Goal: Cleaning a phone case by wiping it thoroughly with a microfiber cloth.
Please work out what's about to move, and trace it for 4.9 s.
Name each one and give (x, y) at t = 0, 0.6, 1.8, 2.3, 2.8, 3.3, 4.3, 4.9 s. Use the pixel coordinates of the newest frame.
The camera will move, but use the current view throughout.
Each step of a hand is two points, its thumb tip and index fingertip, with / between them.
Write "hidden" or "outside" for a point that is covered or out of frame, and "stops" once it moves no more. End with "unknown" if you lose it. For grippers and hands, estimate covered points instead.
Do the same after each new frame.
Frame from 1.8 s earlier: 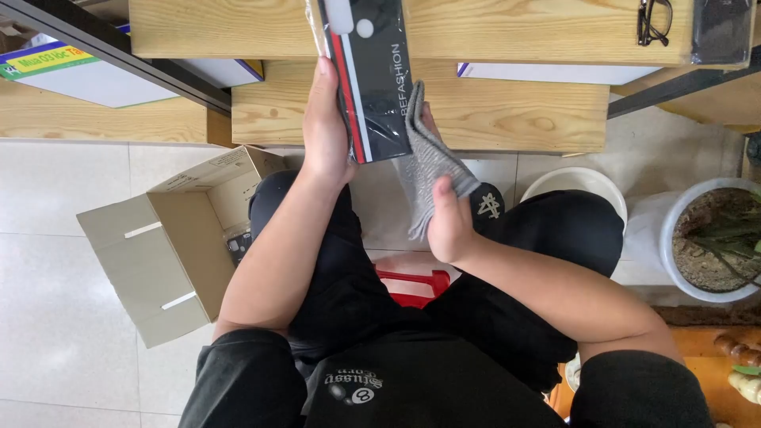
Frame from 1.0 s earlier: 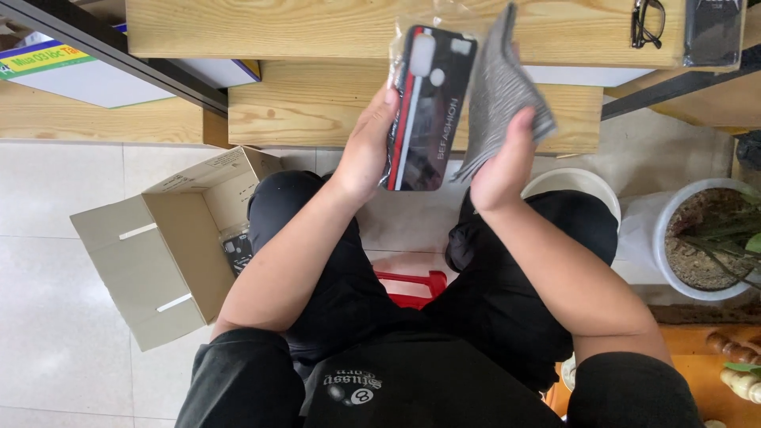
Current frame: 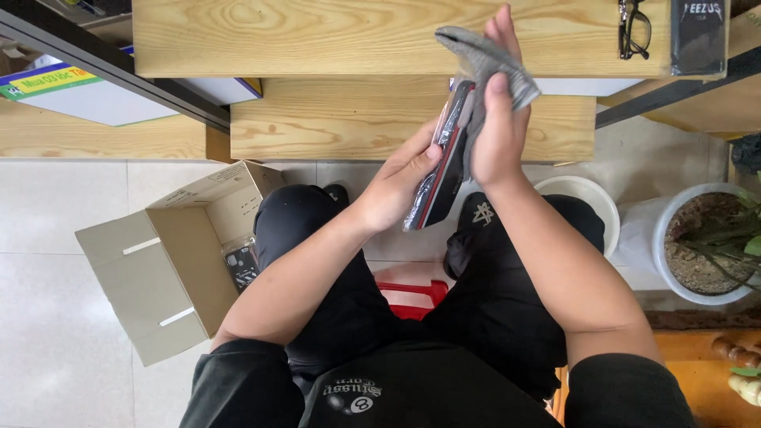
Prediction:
black striped phone case in clear plastic sleeve: (445, 152) (421, 116) (375, 104) (356, 93) (409, 131) (405, 128) (433, 152) (361, 114)
gray microfiber cloth: (487, 81) (414, 131) (406, 173) (399, 178) (445, 148) (468, 114) (484, 104) (378, 200)
left hand: (437, 146)/(461, 111) (379, 102)/(427, 77) (370, 105)/(354, 57) (352, 91)/(329, 51) (417, 131)/(394, 82) (408, 119)/(390, 72) (446, 148)/(430, 101) (344, 88)/(355, 60)
right hand: (499, 75)/(503, 21) (391, 179)/(390, 114) (412, 195)/(392, 137) (410, 201)/(380, 148) (460, 159)/(436, 99) (521, 123)/(478, 71) (513, 114)/(480, 49) (407, 251)/(364, 197)

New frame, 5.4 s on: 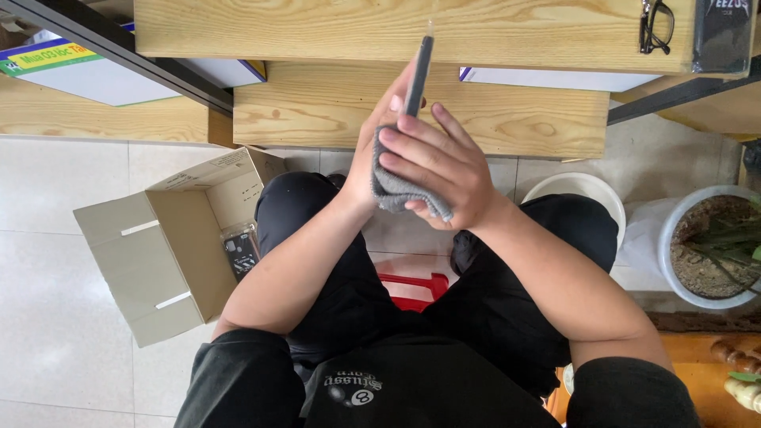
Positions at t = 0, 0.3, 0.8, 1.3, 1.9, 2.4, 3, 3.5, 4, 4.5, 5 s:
black striped phone case in clear plastic sleeve: (413, 107) (424, 146) (392, 109) (374, 93) (462, 164) (405, 97) (450, 156) (403, 95) (446, 128) (447, 156) (353, 62)
gray microfiber cloth: (404, 176) (439, 134) (484, 87) (406, 173) (497, 105) (403, 158) (474, 87) (437, 117) (449, 124) (492, 89) (386, 161)
left hand: (399, 99)/(422, 56) (428, 122)/(444, 138) (378, 81)/(392, 50) (366, 96)/(350, 42) (458, 167)/(461, 109) (361, 79)/(429, 73) (444, 139)/(479, 121) (388, 86)/(411, 66) (389, 96)/(459, 100) (431, 131)/(476, 110) (316, 52)/(347, 17)
right hand: (410, 204)/(380, 157) (444, 157)/(425, 97) (511, 85)/(486, 72) (408, 205)/(394, 146) (513, 135)/(493, 51) (382, 219)/(364, 164) (461, 134)/(473, 62) (421, 179)/(420, 112) (401, 186)/(400, 119) (450, 161)/(467, 79) (373, 223)/(347, 178)

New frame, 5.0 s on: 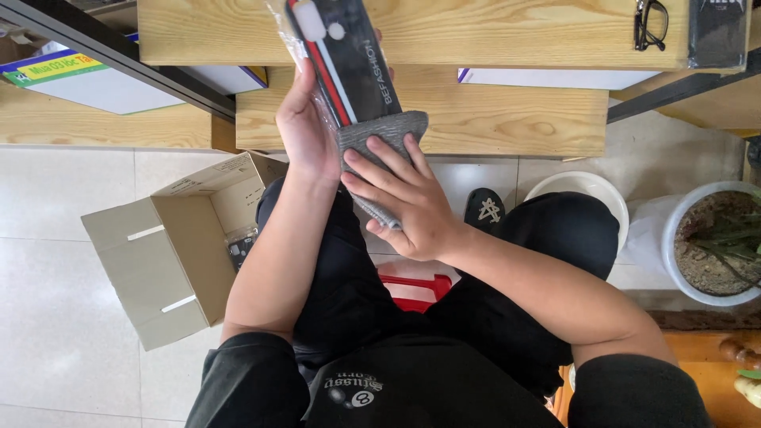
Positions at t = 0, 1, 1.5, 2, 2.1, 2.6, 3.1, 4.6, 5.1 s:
black striped phone case in clear plastic sleeve: (346, 65) (394, 86) (393, 94) (416, 90) (416, 92) (419, 122) (425, 155) stops
gray microfiber cloth: (380, 160) (454, 147) (433, 158) (483, 111) (486, 104) (483, 85) (440, 111) (444, 114) (434, 119)
left hand: (309, 56)/(339, 22) (418, 120)/(419, 114) (419, 109)/(419, 97) (429, 129)/(429, 139) (436, 131)/(434, 150) (417, 141)/(425, 74) (423, 160)/(425, 155) (422, 153)/(435, 77) (417, 151)/(426, 69)
right hand: (369, 222)/(342, 178) (486, 97)/(448, 93) (452, 116)/(425, 117) (526, 70)/(483, 79) (530, 69)/(485, 66) (481, 168)/(464, 94) (447, 181)/(410, 128) (453, 141)/(441, 78) (445, 143)/(432, 84)

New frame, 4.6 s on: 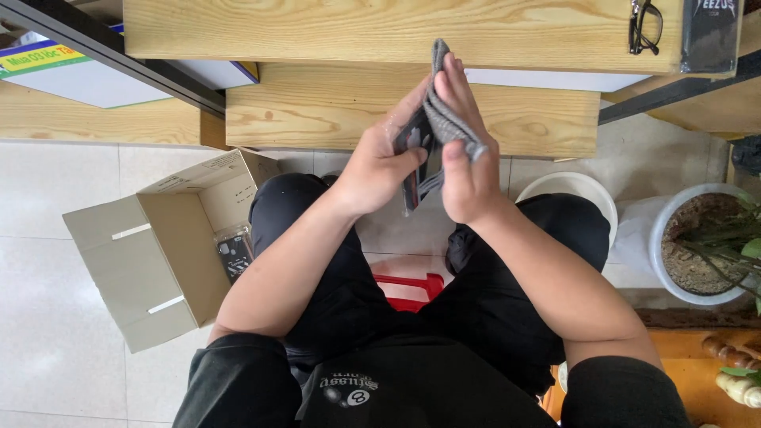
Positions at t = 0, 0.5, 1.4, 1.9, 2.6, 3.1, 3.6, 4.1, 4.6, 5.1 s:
black striped phone case in clear plastic sleeve: (416, 155) (419, 157) hidden hidden (413, 142) (427, 171) (429, 176) (418, 148) (424, 173) (426, 178)
gray microfiber cloth: (445, 117) (434, 122) (444, 125) (432, 126) (491, 135) (436, 114) (445, 109) (508, 99) (440, 111) (438, 111)
left hand: (420, 155)/(434, 78) (415, 153)/(425, 70) (420, 161)/(430, 76) (428, 149)/(418, 69) (413, 121)/(405, 63) (431, 148)/(445, 115) (426, 150)/(431, 79) (411, 134)/(409, 64) (423, 152)/(437, 90) (423, 154)/(433, 94)
right hand: (454, 145)/(441, 80) (445, 146)/(432, 86) (441, 133)/(446, 85) (430, 147)/(429, 98) (566, 123)/(513, 84) (452, 155)/(416, 120) (461, 142)/(428, 118) (564, 71)/(547, 108) (463, 151)/(426, 115) (464, 143)/(427, 118)

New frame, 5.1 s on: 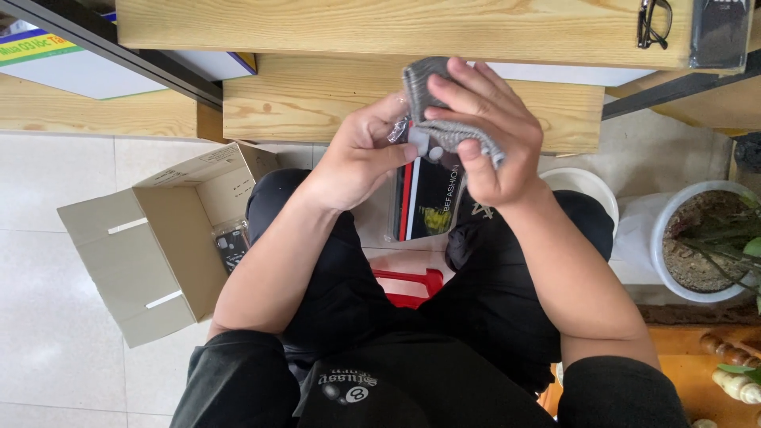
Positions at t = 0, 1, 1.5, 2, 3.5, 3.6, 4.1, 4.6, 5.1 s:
black striped phone case in clear plastic sleeve: (428, 176) (427, 166) (428, 167) (428, 156) (334, 46) (325, 44) (442, 130) (325, 47) (370, 50)
gray microfiber cloth: (442, 107) (429, 103) (438, 101) (491, 113) (422, 133) (458, 129) (449, 84) (384, 135) (455, 124)
left hand: (425, 151)/(436, 89) (429, 146)/(432, 143) (425, 147)/(434, 118) (412, 131)/(418, 57) (277, 38)/(295, 13) (277, 40)/(299, 1) (395, 104)/(452, 100) (270, 44)/(285, 6) (379, 93)/(330, 23)
right hand: (469, 142)/(430, 114) (435, 163)/(401, 107) (437, 157)/(408, 115) (522, 89)/(516, 119) (432, 153)/(397, 149) (495, 98)/(487, 124) (399, 151)/(422, 68) (373, 180)/(350, 144) (501, 79)/(448, 67)

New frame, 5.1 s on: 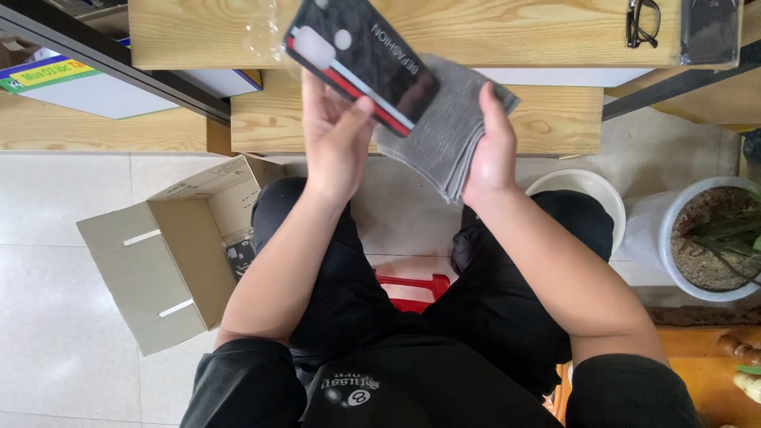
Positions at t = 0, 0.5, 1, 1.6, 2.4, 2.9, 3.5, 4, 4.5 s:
black striped phone case in clear plastic sleeve: (361, 62) (386, 61) (363, 85) (425, 134) (364, 90) (409, 120) (375, 97) (416, 128) (445, 158)
gray microfiber cloth: (447, 128) (444, 142) (428, 139) (421, 134) (474, 101) (438, 98) (417, 139) (416, 123) (489, 77)
left hand: (372, 101)/(323, 39) (386, 104)/(360, 69) (359, 91)/(358, 61) (366, 115)/(430, 87) (335, 82)/(349, 57) (384, 108)/(414, 79) (341, 86)/(366, 65) (383, 119)/(427, 91) (452, 159)/(454, 101)
right hand: (489, 84)/(438, 75) (465, 86)/(436, 88) (417, 155)/(417, 127) (388, 190)/(385, 124) (476, 141)/(470, 77) (416, 146)/(429, 82) (409, 203)/(391, 136) (405, 157)/(403, 94) (518, 76)/(483, 51)

